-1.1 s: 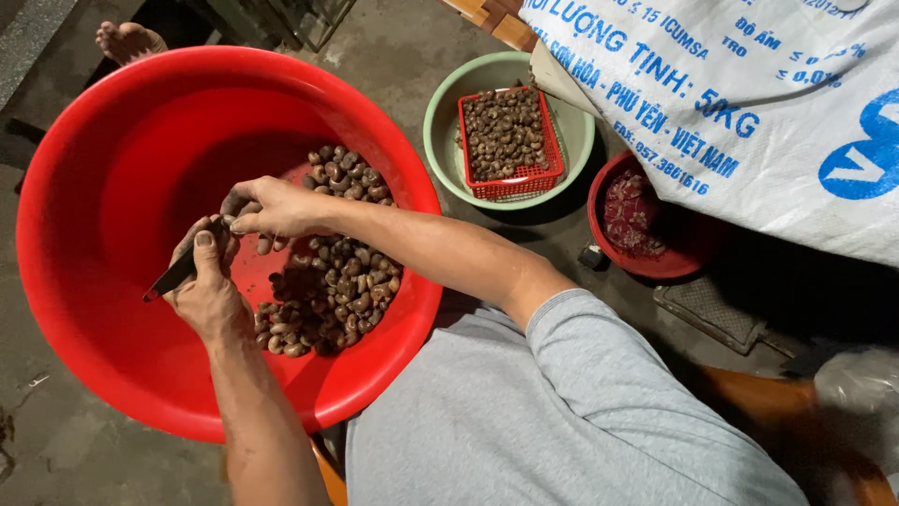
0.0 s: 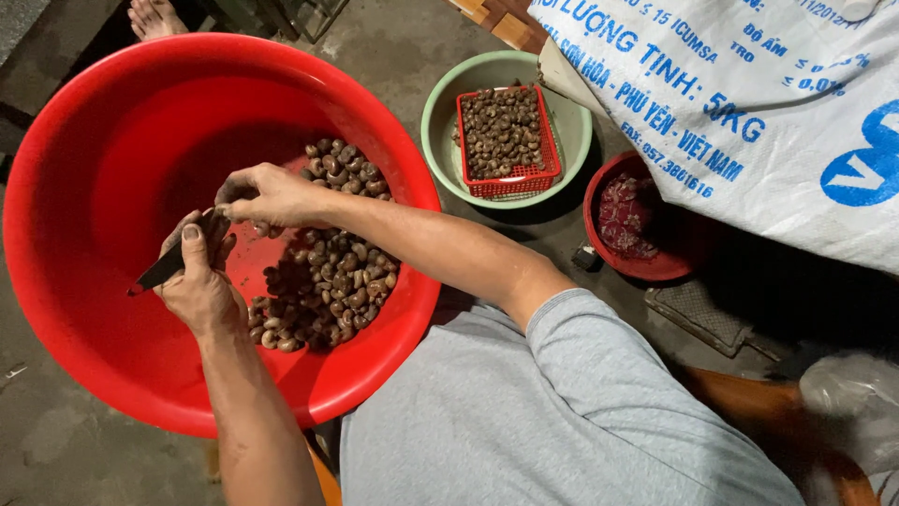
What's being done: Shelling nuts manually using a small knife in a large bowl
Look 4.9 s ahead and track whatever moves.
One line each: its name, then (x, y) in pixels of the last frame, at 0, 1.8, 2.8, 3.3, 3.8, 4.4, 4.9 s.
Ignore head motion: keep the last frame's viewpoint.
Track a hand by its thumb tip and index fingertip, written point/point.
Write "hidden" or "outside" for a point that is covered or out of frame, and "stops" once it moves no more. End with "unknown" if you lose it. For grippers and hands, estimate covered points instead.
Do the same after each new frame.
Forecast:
small dark-bladed knife: (166, 263) (193, 244) (185, 260) stops
left hand: (192, 228)/(195, 218) (214, 217)/(227, 210) (208, 225)/(211, 217) stops
right hand: (224, 210)/(220, 211) (271, 167)/(260, 153) (245, 217)/(238, 214) (235, 225)/(235, 211) (235, 209)/(241, 210) (238, 215)/(234, 207) (237, 222)/(242, 213)

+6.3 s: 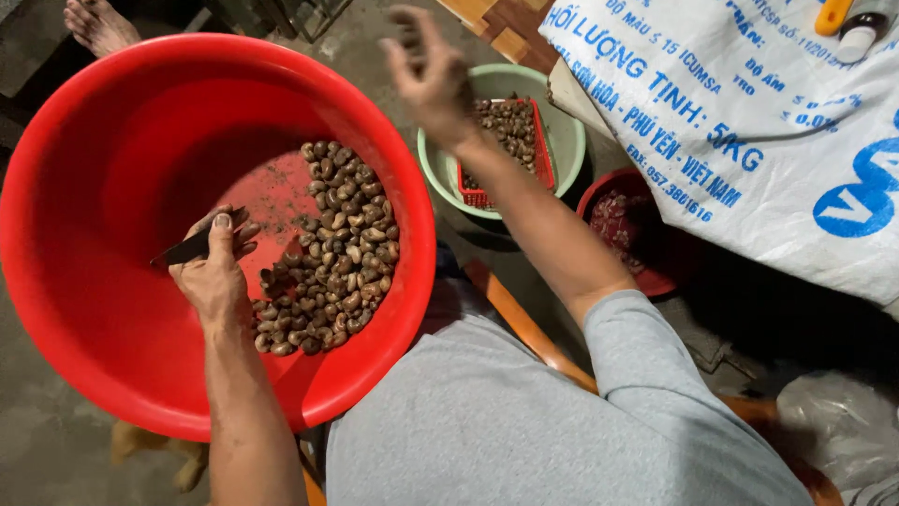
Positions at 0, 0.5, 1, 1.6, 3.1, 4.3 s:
left hand: (221, 218)/(229, 211) (211, 219)/(211, 214) (221, 214)/(222, 208) (228, 216)/(229, 209) (207, 213)/(208, 206) (199, 216)/(203, 210)
right hand: (384, 46)/(387, 18) (282, 259)/(279, 257) (279, 260)/(285, 263) (272, 278)/(276, 267) (232, 213)/(226, 193) (233, 211)/(234, 204)

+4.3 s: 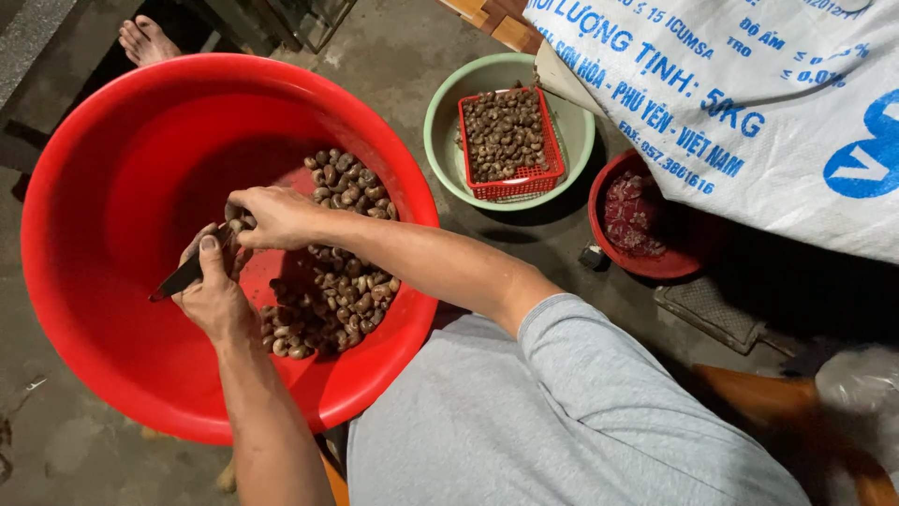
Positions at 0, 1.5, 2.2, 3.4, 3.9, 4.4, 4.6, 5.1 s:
small dark-bladed knife: (184, 273) (185, 272) (185, 272) (183, 257) (195, 248) (202, 243) (195, 255) (191, 253)
handful of brown cashew nuts: (240, 221) (238, 223) (243, 222) hidden (433, 59) hidden hidden hidden
left hand: (207, 236)/(211, 230) (212, 234)/(215, 228) (212, 234)/(216, 229) (201, 228)/(213, 220) (210, 226)/(226, 224) (219, 220)/(227, 210) (214, 226)/(219, 214) (218, 225)/(223, 217)

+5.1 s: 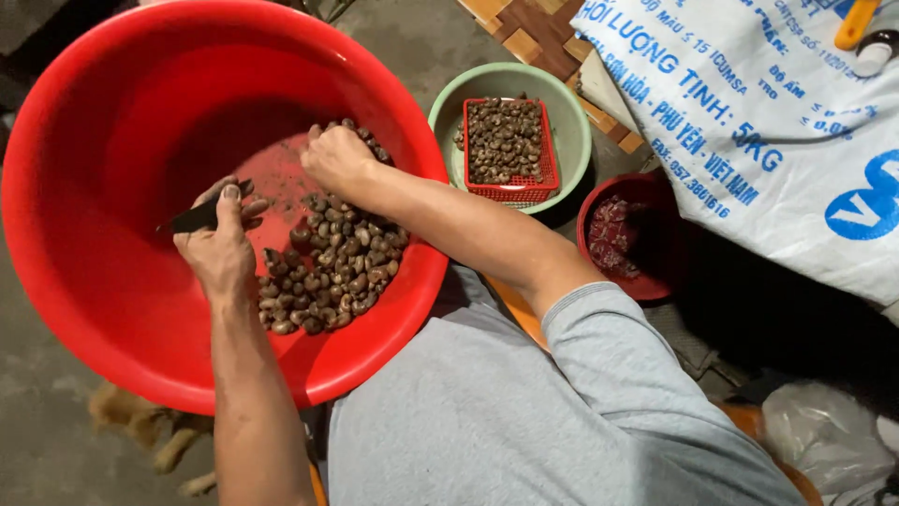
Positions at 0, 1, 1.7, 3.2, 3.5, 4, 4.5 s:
handful of brown cashew nuts: hidden hidden (259, 167) (261, 169) (260, 176) (269, 141) hidden
right hand: (316, 155)/(313, 146) (323, 161)/(328, 163) (245, 177)/(250, 179) (246, 188)/(254, 176) (251, 195)/(252, 177) (252, 155)/(248, 119) (472, 51)/(483, 58)

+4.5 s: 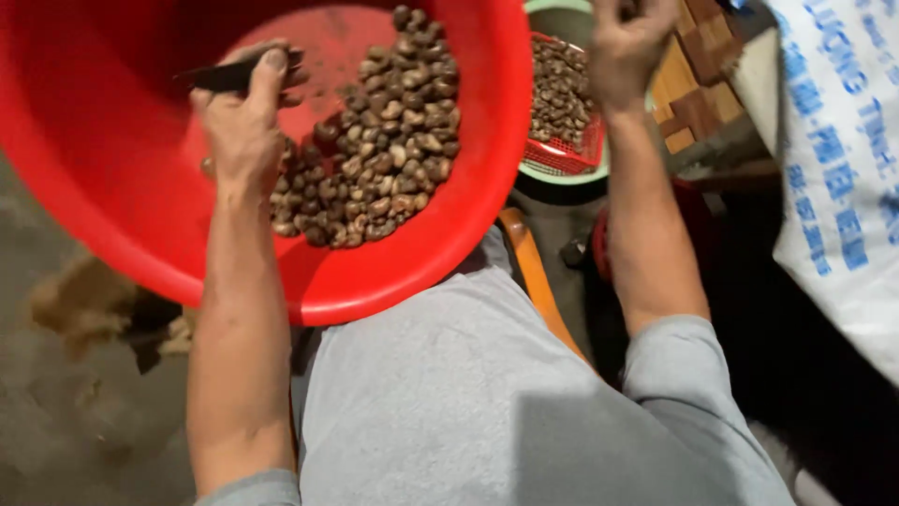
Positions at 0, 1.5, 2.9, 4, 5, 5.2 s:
handful of brown cashew nuts: hidden (317, 24) (300, 38) (329, 17) hidden hidden
left hand: (273, 56)/(284, 48) (271, 40)/(275, 25) (267, 33)/(270, 20) (276, 42)/(283, 31) (296, 61)/(305, 54) (285, 58)/(290, 53)
right hand: outside (303, 21)/(313, 7) (293, 56)/(283, 26) (304, 25)/outside outside outside

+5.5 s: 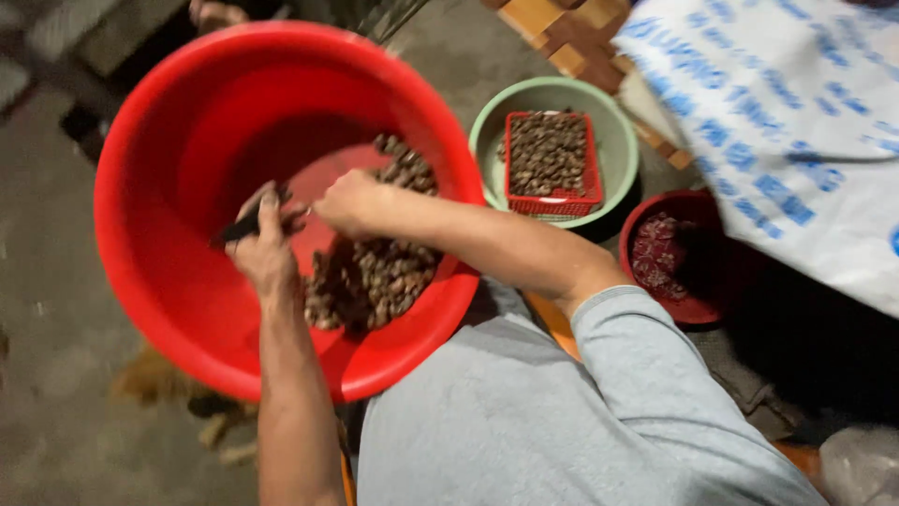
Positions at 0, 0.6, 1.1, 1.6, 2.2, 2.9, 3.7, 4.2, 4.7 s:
handful of brown cashew nuts: hidden hidden (314, 185) (303, 181) (301, 181) (307, 181) (450, 61) hidden hidden
left hand: (271, 196)/(273, 189) (266, 192)/(272, 181) (269, 193)/(276, 181) (279, 193)/(281, 180) (271, 196)/(278, 185) (278, 198)/(280, 185) (283, 196)/(286, 187) (294, 196)/(298, 187) (296, 197)/(298, 191)
right hand: (336, 219)/(318, 210) (363, 227)/(349, 218) (304, 194)/(312, 192) (299, 188)/(290, 179) (296, 195)/(292, 184) (306, 195)/(298, 186) (435, 74)/(434, 42) (530, 115)/(541, 95) (347, 158)/(330, 147)

